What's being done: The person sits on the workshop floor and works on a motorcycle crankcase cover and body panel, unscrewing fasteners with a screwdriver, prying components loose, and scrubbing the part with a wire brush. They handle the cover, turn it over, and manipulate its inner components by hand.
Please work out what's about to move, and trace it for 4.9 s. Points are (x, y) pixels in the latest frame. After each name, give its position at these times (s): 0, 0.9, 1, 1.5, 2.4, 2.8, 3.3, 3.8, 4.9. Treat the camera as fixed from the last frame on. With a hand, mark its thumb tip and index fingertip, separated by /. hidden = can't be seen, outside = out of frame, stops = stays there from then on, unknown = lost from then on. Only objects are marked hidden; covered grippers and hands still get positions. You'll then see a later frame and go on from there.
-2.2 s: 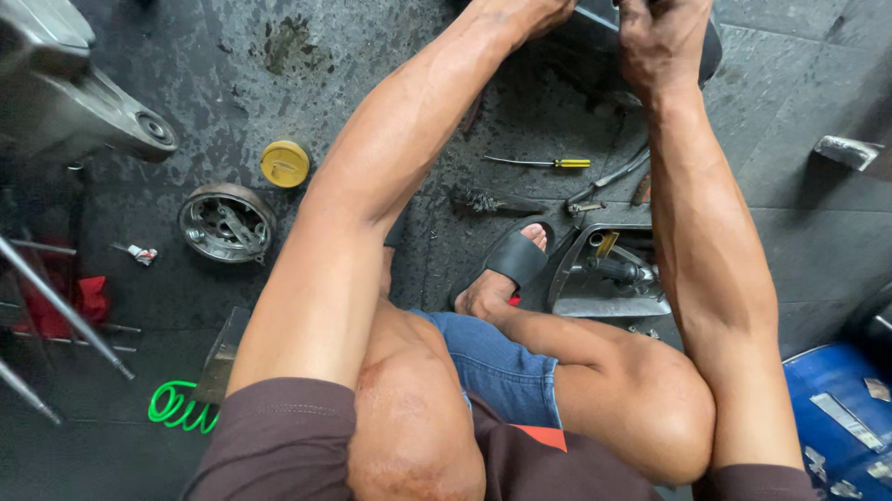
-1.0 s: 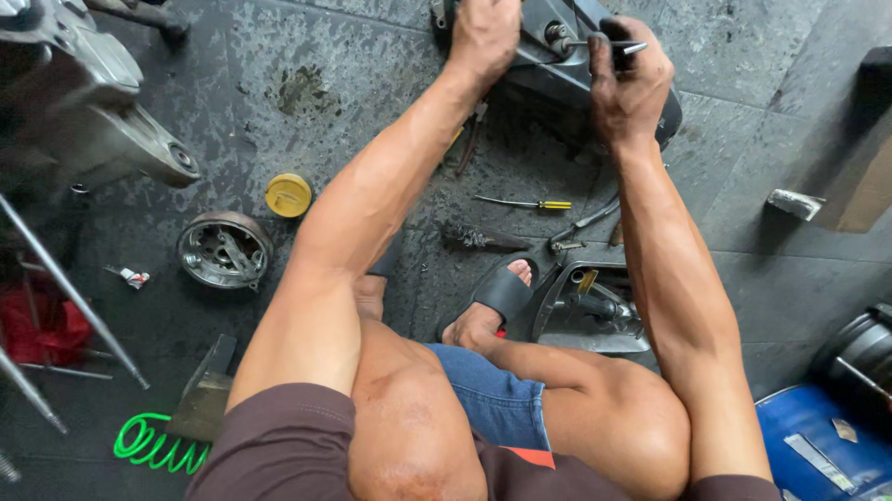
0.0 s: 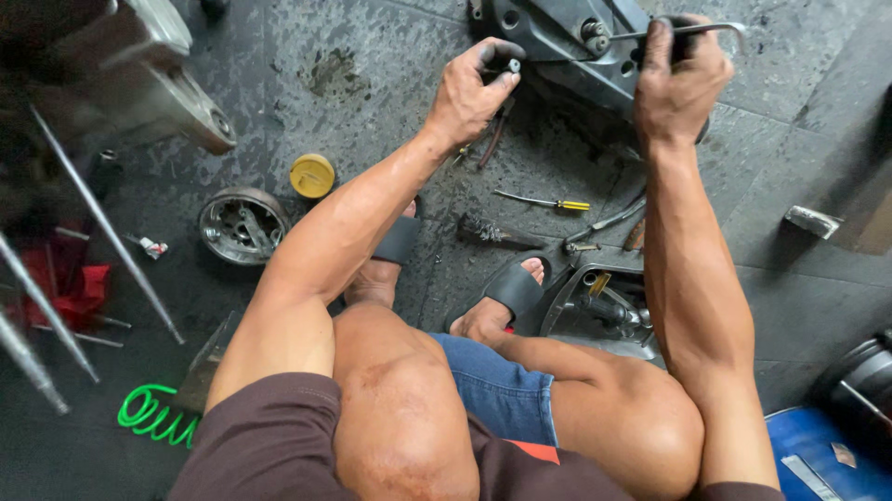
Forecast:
L-shaped metal hex key: (677, 31) (600, 75) (596, 70) (570, 20) outside (548, 2) (558, 2) (561, 5) (536, 1)
small silver screw: (514, 65) (519, 95) (515, 76) (514, 25) hidden hidden hidden hidden hidden
left hand: (513, 74)/(517, 56) (517, 102)/(527, 77) (514, 85)/(516, 56) (512, 36)/(500, 23) outside outside (531, 13)/outside (525, 10)/outside (508, 2)/outside
right hand: (653, 24)/(656, 26) (574, 76)/(575, 75) (570, 66)/(569, 64) (546, 22)/(549, 12) (563, 33)/(570, 4) (540, 30)/(545, 11) (551, 16)/(546, 4) (548, 27)/(551, 15) (540, 13)/(543, 5)

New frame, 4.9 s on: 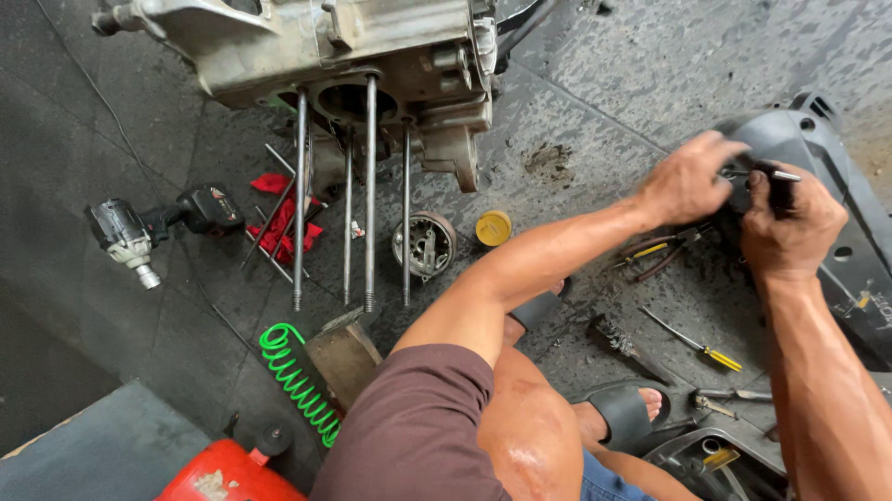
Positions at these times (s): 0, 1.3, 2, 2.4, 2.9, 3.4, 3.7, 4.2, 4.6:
L-shaped metal hex key: (764, 174) (801, 197) (885, 145) (850, 128) (838, 111) (836, 93) (837, 88) (843, 94) (858, 98)
left hand: (735, 168)/(757, 130) (729, 175)/(740, 184) (795, 130)/(818, 119) (794, 144)/(801, 114) (805, 121)/(810, 102) (813, 105)/(794, 108) (800, 115)/(790, 107) (800, 113)/(792, 107) (805, 114)/(796, 111)
right hand: (764, 186)/(770, 179) (796, 198)/(799, 193) (877, 133)/(879, 128) (833, 131)/(848, 121) (828, 106)/(837, 106) (813, 96)/(821, 98) (808, 94)/(817, 105) (823, 100)/(835, 92) (835, 98)/(843, 88)

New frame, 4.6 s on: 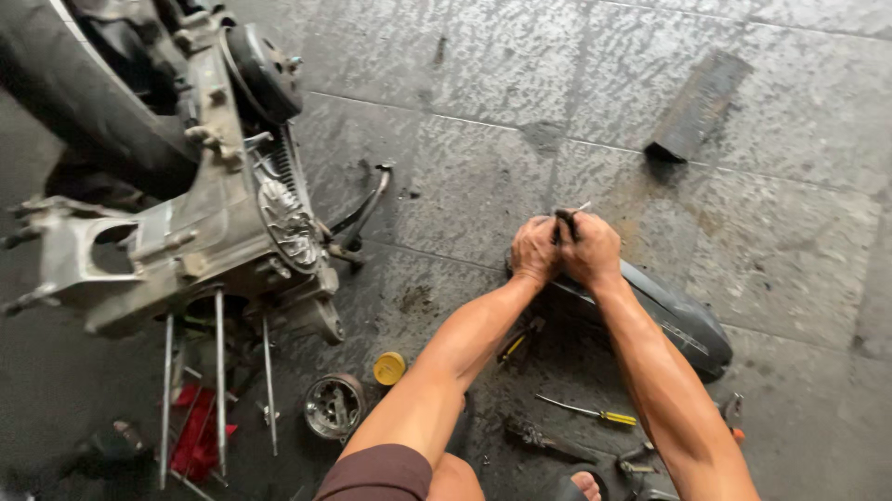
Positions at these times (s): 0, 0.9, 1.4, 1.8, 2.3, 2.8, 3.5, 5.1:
L-shaped metal hex key: (571, 214) (575, 223) (588, 222) (587, 225) (584, 223) (587, 225) (590, 224) (627, 298)
right hand: (559, 218)/(562, 211) (573, 223)/(578, 208) (590, 194)/(583, 212) (592, 216)/(600, 201) (589, 192)/(585, 209) (588, 211)/(595, 199) (591, 192)/(590, 218) (626, 310)/(622, 297)

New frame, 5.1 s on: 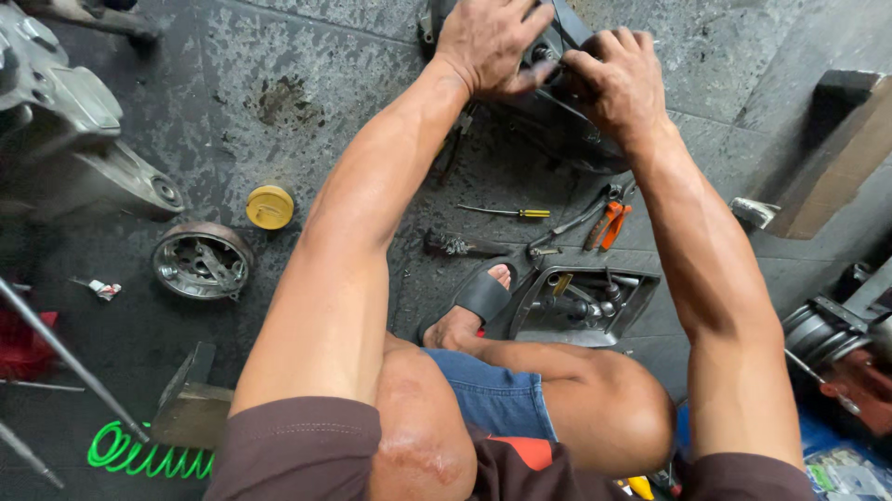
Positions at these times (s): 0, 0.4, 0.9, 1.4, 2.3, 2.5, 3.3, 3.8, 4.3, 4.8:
L-shaped metal hex key: (574, 65) (573, 91) (564, 91) (550, 123) (605, 17) outside outside outside outside outside
right hand: (569, 83)/(569, 65) (574, 115)/(580, 96) (566, 104)/(561, 106) (596, 119)/(584, 128) (606, 26)/(602, 12) outside outside outside outside outside

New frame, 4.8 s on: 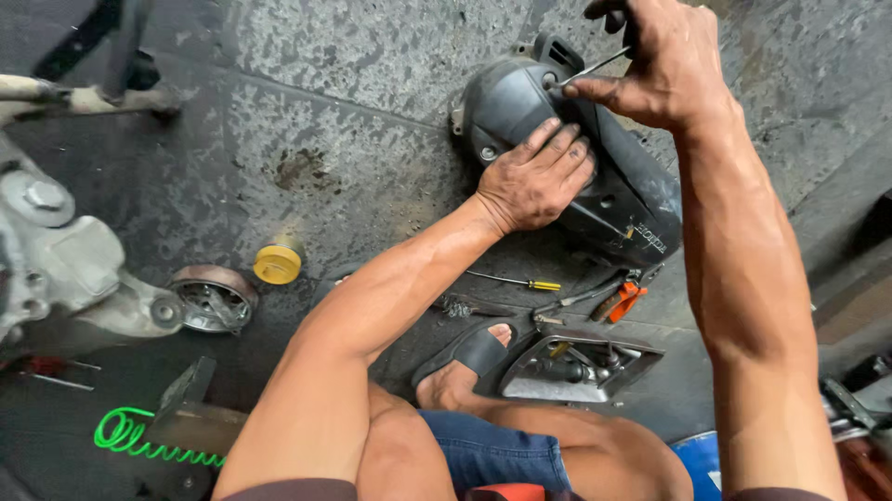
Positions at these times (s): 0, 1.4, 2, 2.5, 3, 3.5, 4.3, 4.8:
L-shaped metal hex key: (596, 65) (512, 163) (507, 160) (503, 157) (514, 164) hidden hidden hidden
left hand: (576, 180)/(586, 154) (547, 163)/(546, 151) (550, 163)/(547, 151) (556, 160)/(551, 147) (563, 168)/(556, 155) (567, 167)/(559, 154) (566, 186)/(555, 170) unknown
right hand: (575, 91)/(607, 19) (508, 173)/(504, 165) (501, 170)/(498, 159) (501, 171)/(493, 169) (514, 172)/(516, 179) (495, 167)/(480, 165) (464, 108)/(444, 101) (487, 132)/(461, 133)

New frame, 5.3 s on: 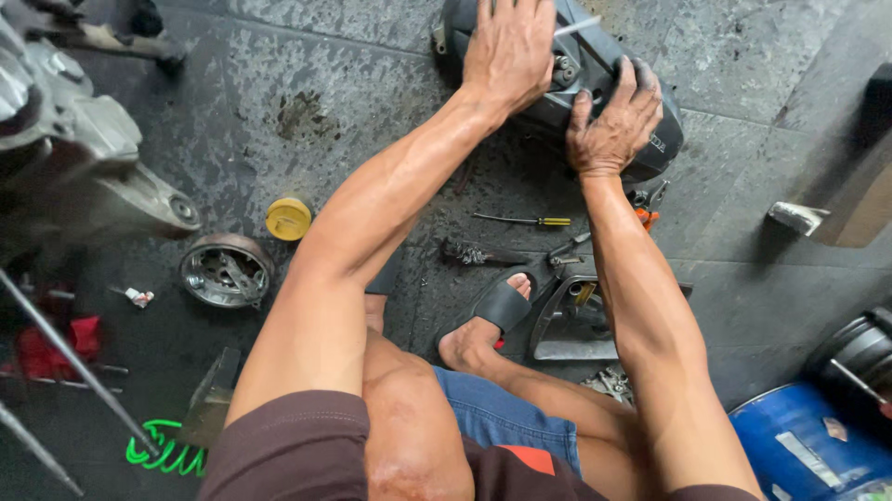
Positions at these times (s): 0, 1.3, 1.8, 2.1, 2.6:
L-shaped metal hex key: (564, 31) hidden hidden hidden (468, 97)
right hand: (582, 92)/(627, 58) (580, 95)/(624, 55) (579, 98)/(624, 60) (576, 104)/(621, 64) (517, 144)/(506, 136)

